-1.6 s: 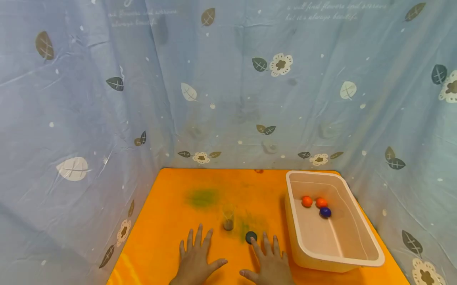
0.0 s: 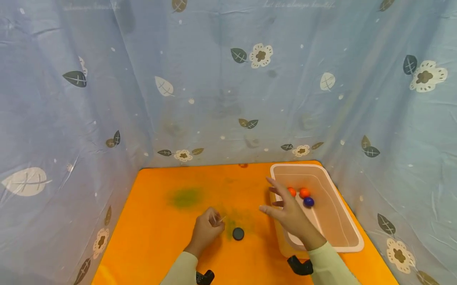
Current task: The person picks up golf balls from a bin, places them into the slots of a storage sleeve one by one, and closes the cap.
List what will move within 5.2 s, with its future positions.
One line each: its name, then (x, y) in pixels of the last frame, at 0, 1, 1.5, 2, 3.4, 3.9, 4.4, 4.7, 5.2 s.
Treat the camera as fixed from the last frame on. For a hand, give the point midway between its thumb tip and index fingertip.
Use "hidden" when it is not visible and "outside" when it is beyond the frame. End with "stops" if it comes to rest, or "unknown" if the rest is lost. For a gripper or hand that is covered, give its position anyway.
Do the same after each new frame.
clear plastic storage sleeve: (217, 219) (209, 233) (210, 237) stops
orange golf ball: (291, 192) (291, 192) (289, 189) (286, 185) (222, 219) (211, 229) (203, 240) stops
left hand: (222, 224) (217, 241) (216, 244) stops
right hand: (265, 192) (284, 182) unknown

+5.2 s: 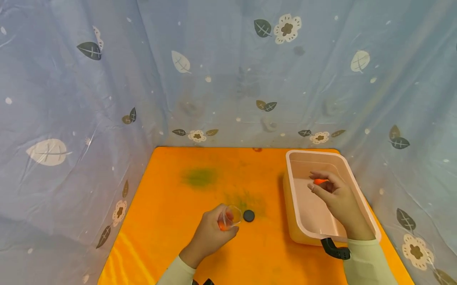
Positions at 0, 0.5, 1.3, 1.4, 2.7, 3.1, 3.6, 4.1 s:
blue golf ball: (323, 192) (323, 192) hidden hidden (317, 165) (319, 166) (287, 184) (239, 213)
right hand: (312, 180) (314, 168) unknown

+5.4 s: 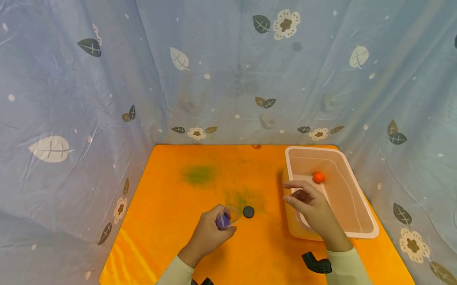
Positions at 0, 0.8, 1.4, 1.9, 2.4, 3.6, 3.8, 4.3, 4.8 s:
orange golf ball: (318, 177) (318, 177) (318, 177) (314, 177) (310, 177) (305, 155) (294, 160) (264, 186) (246, 203)
left hand: (234, 226) (233, 226) (227, 225) (225, 224) (225, 225) (228, 225) (229, 225) (233, 225) (233, 226)
right hand: (285, 193) (306, 169) (314, 171) unknown

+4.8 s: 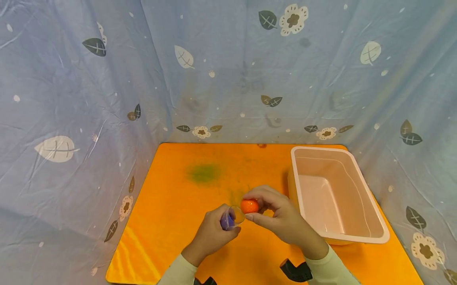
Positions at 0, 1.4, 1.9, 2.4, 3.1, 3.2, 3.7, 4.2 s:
clear plastic storage sleeve: (232, 218) (199, 218) (204, 219) (204, 219) (210, 220) (213, 219) (232, 220) (230, 222)
black round cap: (252, 211) (252, 211) (253, 211) (251, 210) (259, 197) (254, 198) (240, 213) (238, 217)
blue golf ball: (228, 222) (195, 223) (200, 224) (200, 224) (206, 224) (209, 224) (227, 224) (225, 225)
orange golf ball: (250, 207) (200, 214) (205, 215) (206, 215) (212, 216) (216, 215) (233, 217) (231, 219)
left hand: (238, 226) (208, 225) (212, 226) (212, 227) (217, 228) (220, 228) (239, 227) (239, 226)
right hand: (247, 210) (247, 207) (250, 211) (248, 213) (254, 199) (251, 200) (237, 217) (235, 222)

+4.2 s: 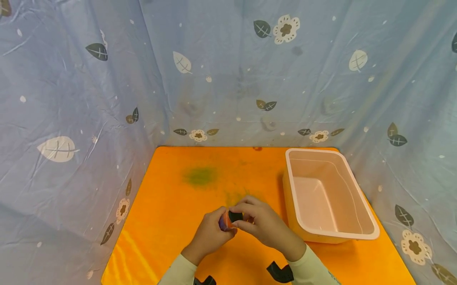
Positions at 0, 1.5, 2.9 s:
clear plastic storage sleeve: (227, 221) (234, 206) hidden
black round cap: (236, 215) (234, 199) hidden
left hand: (237, 226) (248, 209) unknown
right hand: (232, 220) (260, 211) unknown

